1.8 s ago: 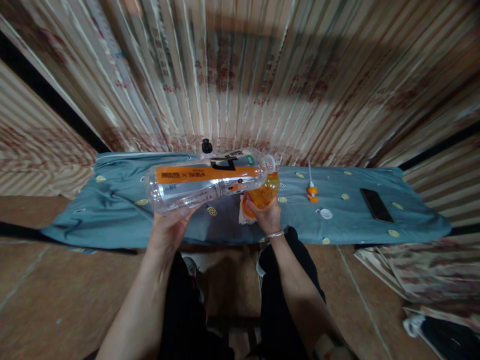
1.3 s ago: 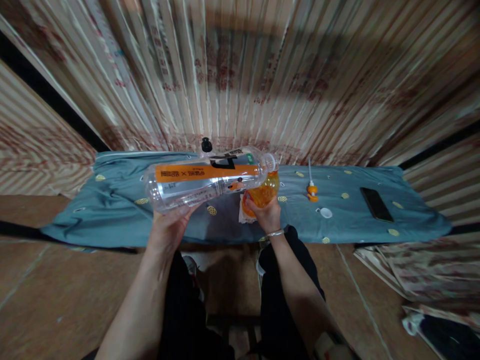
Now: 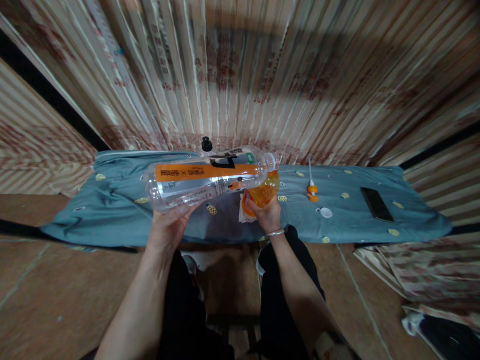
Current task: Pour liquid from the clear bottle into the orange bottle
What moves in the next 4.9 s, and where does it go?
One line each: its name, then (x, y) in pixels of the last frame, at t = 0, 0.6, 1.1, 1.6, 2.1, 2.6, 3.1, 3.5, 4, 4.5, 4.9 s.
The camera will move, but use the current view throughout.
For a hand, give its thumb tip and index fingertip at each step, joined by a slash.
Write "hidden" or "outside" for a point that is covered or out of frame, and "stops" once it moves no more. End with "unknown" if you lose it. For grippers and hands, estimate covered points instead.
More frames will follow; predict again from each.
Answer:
left hand: (194, 203)/(177, 167) (192, 203)/(178, 170) (192, 203)/(180, 171) (192, 202)/(183, 175) (192, 202)/(180, 170) (191, 202)/(180, 172) (191, 202)/(180, 173) (191, 202)/(182, 178) (190, 203)/(180, 182) stops

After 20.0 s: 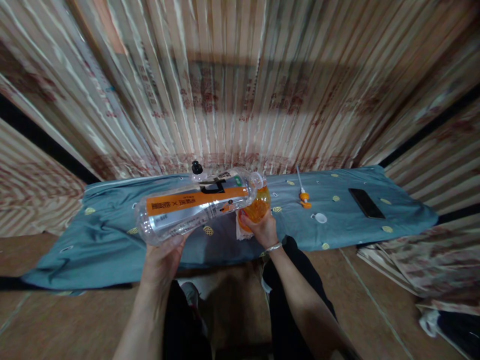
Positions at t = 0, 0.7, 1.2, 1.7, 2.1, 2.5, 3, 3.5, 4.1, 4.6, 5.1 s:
left hand: (185, 230)/(172, 206) (186, 230)/(173, 203) (186, 230)/(172, 203) (186, 230)/(171, 200) (187, 230)/(169, 198) (187, 230)/(171, 199) (189, 231)/(167, 194) (189, 230)/(168, 196) (187, 231)/(171, 199) (187, 232)/(170, 199) (188, 231)/(173, 202)

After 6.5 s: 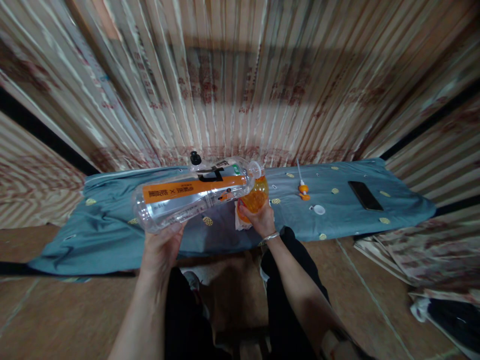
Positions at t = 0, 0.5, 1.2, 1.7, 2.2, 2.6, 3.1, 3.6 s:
left hand: (185, 218)/(164, 182) (187, 219)/(167, 184) (186, 219)/(167, 184) (186, 219)/(165, 184) (186, 219)/(165, 185) (186, 219)/(167, 186) (184, 221)/(172, 195) (183, 221)/(172, 195)

